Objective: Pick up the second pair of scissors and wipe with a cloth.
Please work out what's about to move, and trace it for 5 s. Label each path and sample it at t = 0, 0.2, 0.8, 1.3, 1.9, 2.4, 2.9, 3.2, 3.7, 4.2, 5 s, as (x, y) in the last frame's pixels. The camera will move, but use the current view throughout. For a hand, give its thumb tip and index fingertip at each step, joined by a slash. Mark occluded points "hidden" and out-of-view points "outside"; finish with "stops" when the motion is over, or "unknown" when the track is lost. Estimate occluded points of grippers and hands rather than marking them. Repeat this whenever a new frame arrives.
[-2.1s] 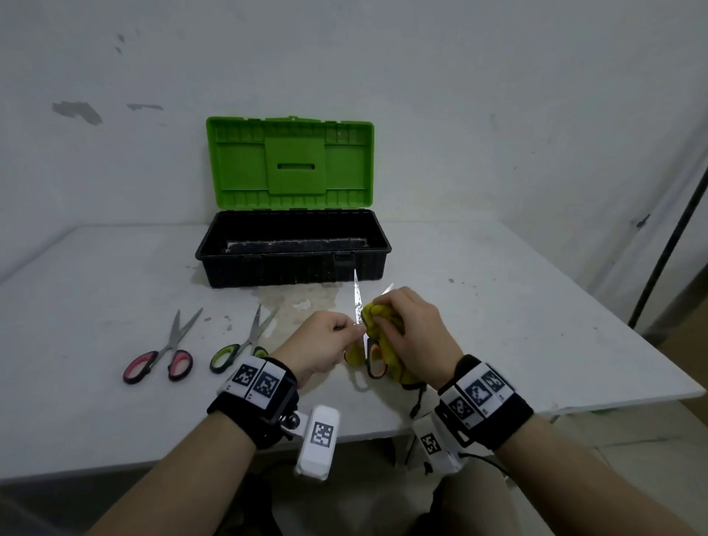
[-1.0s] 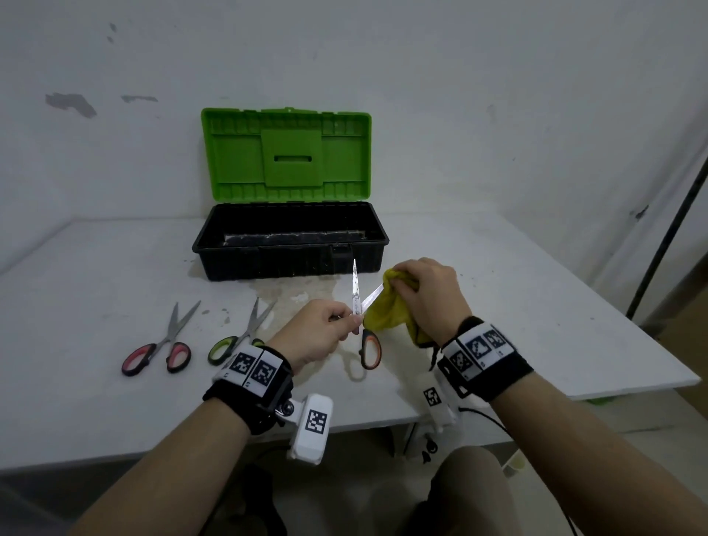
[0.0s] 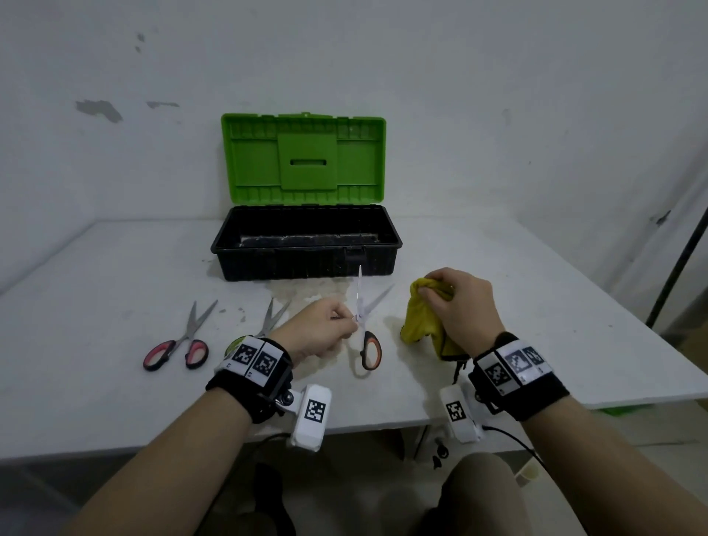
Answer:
orange-handled scissors: (361, 318) (360, 317) (359, 308) (351, 287) (354, 300) (353, 304) (357, 298) (342, 293) (337, 294) (346, 296) (357, 298)
yellow cloth: (424, 319) (422, 322) (398, 332) (404, 333) (400, 333) (398, 335) (394, 338) (396, 341) (395, 340) (397, 337) (386, 325)
left hand: (353, 324)/(351, 325) (349, 317)/(350, 319) (352, 312)/(354, 312) (337, 289)/(346, 287) (338, 287)/(348, 291) (347, 292)/(341, 289) (354, 294)/(353, 288) (345, 295)/(342, 291) (336, 287)/(339, 294) (343, 286)/(348, 301) (358, 296)/(365, 310)
right hand: (425, 288)/(423, 284) (419, 292)/(418, 286) (392, 302)/(391, 295) (397, 301)/(397, 293) (393, 301)/(392, 293) (392, 304)/(390, 295) (388, 308)/(387, 301) (389, 310)/(389, 300) (389, 309)/(388, 298) (393, 307)/(391, 297) (381, 303)/(380, 294)

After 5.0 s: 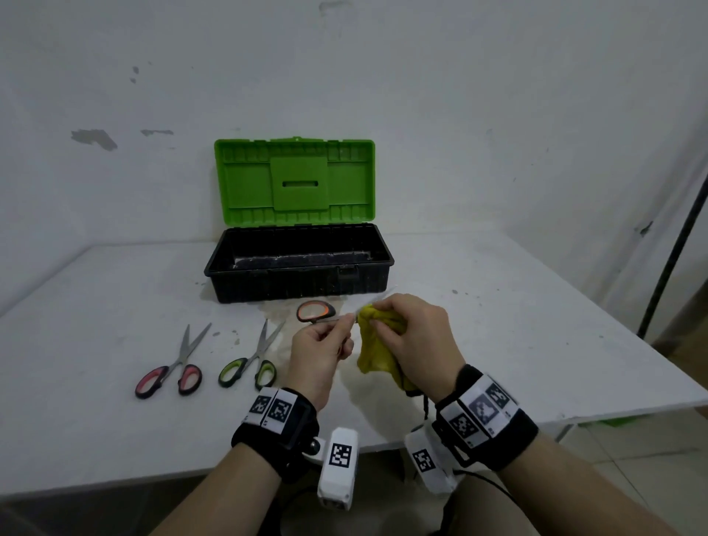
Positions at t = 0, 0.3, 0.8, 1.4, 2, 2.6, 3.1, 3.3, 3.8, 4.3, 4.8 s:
orange-handled scissors: (350, 317) (355, 323) (357, 321) (359, 319) (360, 318) (353, 332) (349, 331) (349, 334) (352, 339) (341, 318) (343, 322)
yellow cloth: (378, 345) (382, 336) (376, 351) (383, 346) (384, 343) (375, 355) (373, 351) (363, 358) (375, 365) (380, 365) (395, 342)
left hand: (351, 316)/(358, 329) (352, 320)/(358, 340) (355, 319)/(364, 333) (356, 317)/(360, 334) (357, 315)/(361, 330) (327, 306)/(343, 316) (325, 309)/(341, 314) (329, 311)/(345, 320) (327, 314)/(340, 331) (313, 295)/(326, 310) (344, 324)/(344, 335)
right hand: (373, 323)/(371, 314) (388, 309)/(384, 300) (374, 326)/(368, 318) (377, 321)/(371, 314) (380, 315)/(375, 308) (371, 324)/(365, 320) (361, 319)/(356, 316) (358, 327)/(353, 326) (368, 331)/(362, 329) (369, 338)/(364, 333) (392, 313)/(387, 308)

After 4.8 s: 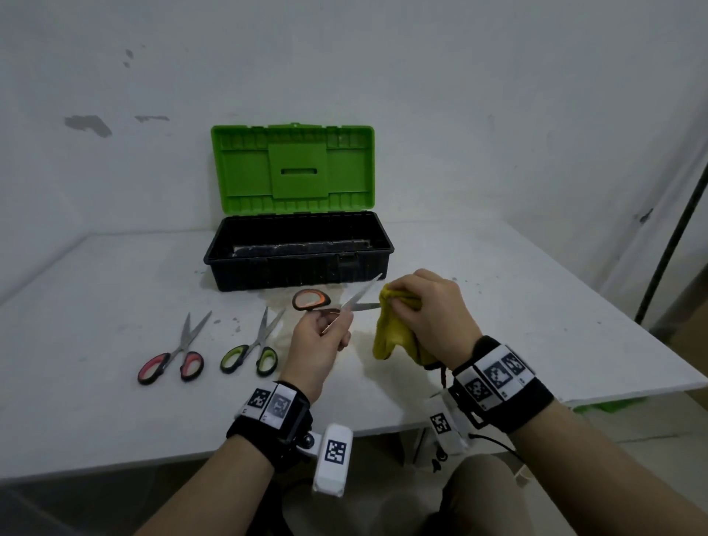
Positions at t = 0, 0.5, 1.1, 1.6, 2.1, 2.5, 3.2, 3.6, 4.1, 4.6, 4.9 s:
orange-handled scissors: (344, 308) (344, 300) (348, 313) (358, 320) (366, 324) (375, 331) stops
yellow cloth: (396, 327) (404, 326) (397, 324) (396, 337) (395, 332) (398, 338) (400, 346) (428, 313) (425, 321) (419, 328) (402, 351)
left hand: (345, 310)/(345, 321) (339, 314)/(344, 307) (350, 313)/(345, 324) (360, 316)/(352, 333) (369, 316)/(360, 336) (377, 323)/(367, 342) (377, 331)/(364, 346) (374, 330)/(363, 349) (371, 334)/(357, 352) (372, 338)/(358, 355) (373, 333)/(363, 350)
right hand: (393, 299)/(388, 294) (400, 300)/(395, 294) (402, 294)/(402, 290) (387, 309)/(385, 294) (388, 302)/(385, 301) (385, 310)/(386, 300) (386, 329)/(380, 316) (418, 286)/(418, 282) (415, 292)/(412, 288) (411, 299)/(404, 297) (390, 321)/(382, 315)

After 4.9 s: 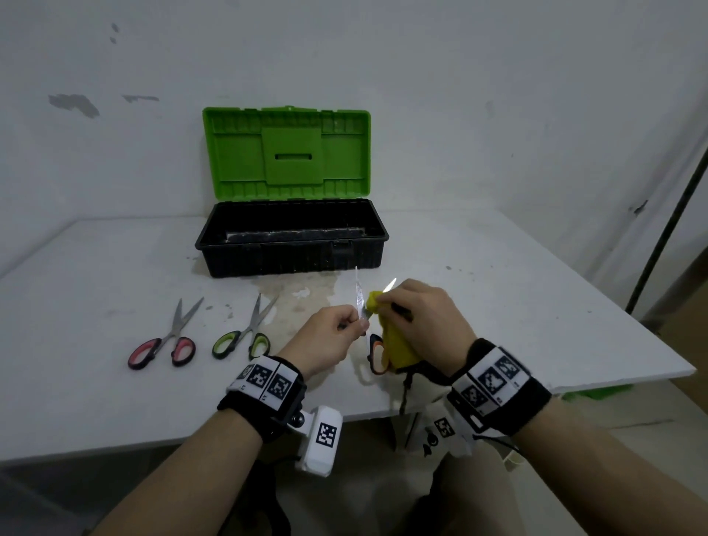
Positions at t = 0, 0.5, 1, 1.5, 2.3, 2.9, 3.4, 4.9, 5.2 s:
orange-handled scissors: (364, 319) (356, 331) (350, 331) (351, 328) (358, 331) (357, 328) (360, 335) (357, 338) (355, 327)
yellow cloth: (395, 337) (420, 315) (385, 352) (382, 347) (408, 313) (406, 316) (400, 320) (376, 365) (395, 359)
left hand: (367, 319)/(356, 337) (356, 326)/(348, 338) (350, 329)/(345, 332) (352, 330)/(345, 333) (358, 335)/(353, 340) (357, 328)/(350, 336) (363, 336)/(355, 342) (336, 312)/(339, 322) (332, 320)/(333, 329)
right hand: (384, 308)/(376, 302) (409, 286)/(406, 280) (362, 331)/(355, 319) (366, 319)/(360, 312) (400, 279)/(398, 276) (392, 282)/(391, 280) (391, 284)/(391, 287) (356, 328)/(351, 327) (374, 323)/(370, 324)

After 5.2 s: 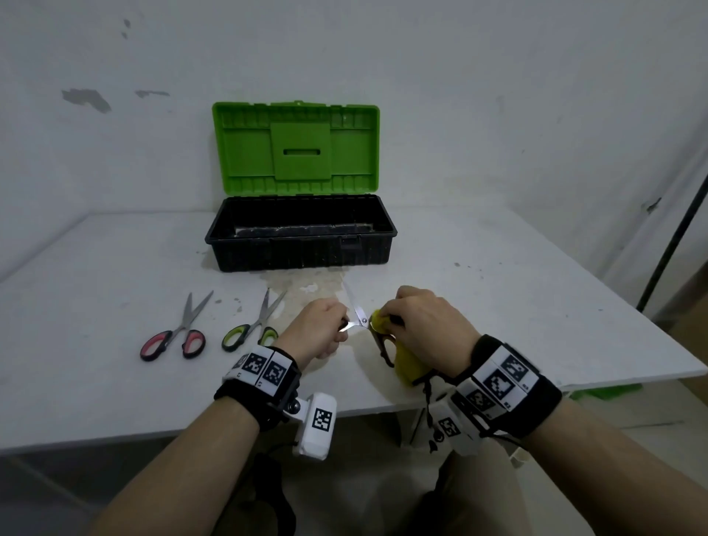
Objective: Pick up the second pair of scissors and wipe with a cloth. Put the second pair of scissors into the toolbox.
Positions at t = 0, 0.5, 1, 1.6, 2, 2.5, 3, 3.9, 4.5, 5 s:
orange-handled scissors: (363, 322) (368, 320) (364, 312) (363, 280) (375, 275) (385, 261) (372, 264) (364, 208) (324, 226) hidden
yellow cloth: (406, 353) (410, 366) (402, 356) (450, 308) (437, 311) stops
left hand: (340, 314)/(341, 323) (361, 310)/(362, 327) (361, 302)/(361, 322) (355, 273)/(361, 290) (368, 270)/(374, 286) (360, 279)/(371, 274) (364, 281)/(365, 277) (246, 214)/(241, 213) (212, 225)/(230, 230) (214, 222)/(230, 225)
right hand: (382, 318)/(378, 319) (378, 331)/(377, 331) (375, 318)/(377, 318) (441, 277)/(442, 276) (432, 272)/(441, 264) (405, 270)/(402, 281) (385, 269)/(379, 275) (360, 217)/(378, 238) (323, 234)/(341, 232) (322, 235)/(329, 232)

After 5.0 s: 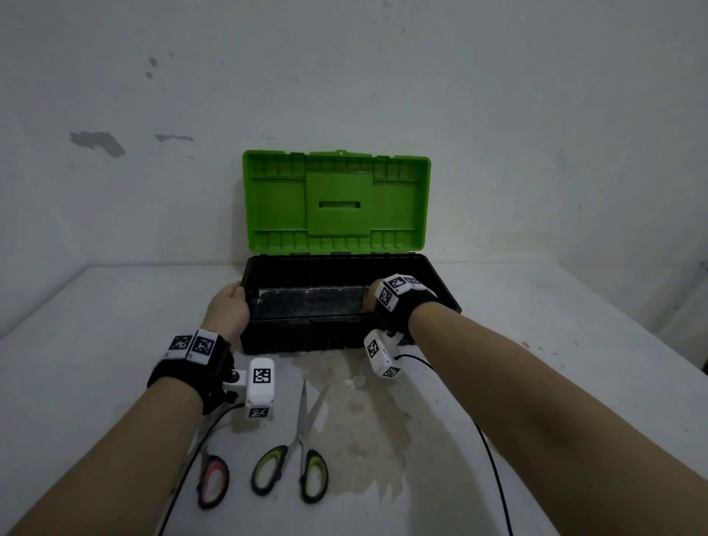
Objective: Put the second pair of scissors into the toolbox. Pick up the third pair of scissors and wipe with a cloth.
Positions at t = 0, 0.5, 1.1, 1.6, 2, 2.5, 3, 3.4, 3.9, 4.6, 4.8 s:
yellow cloth: (606, 501) (606, 501) (582, 494) (548, 534) (560, 521) outside outside outside outside outside outside
green-handled scissors: (300, 438) (300, 438) (300, 438) (347, 413) (381, 420) (397, 430) (410, 437) (417, 439) (430, 437) (440, 432) (443, 433)
left hand: (237, 291)/(255, 291) (273, 337)/(258, 318) (281, 451)/(271, 454) (337, 428)/(342, 441) (380, 434)/(380, 448) (409, 444)/(395, 458) (418, 437)/(406, 460) (426, 439)/(414, 464) (439, 441)/(425, 462) (449, 431)/(438, 456) (456, 440)/(436, 458)
right hand: (369, 311)/(374, 303) (442, 334)/(453, 350) (532, 427)/(536, 428) (486, 407)/(497, 405) (496, 387)/(495, 394) (478, 403)/(484, 405) (447, 435)/(448, 402) (446, 432)/(444, 417) (465, 422)/(461, 416) (474, 429)/(462, 404) (465, 439)/(456, 412)

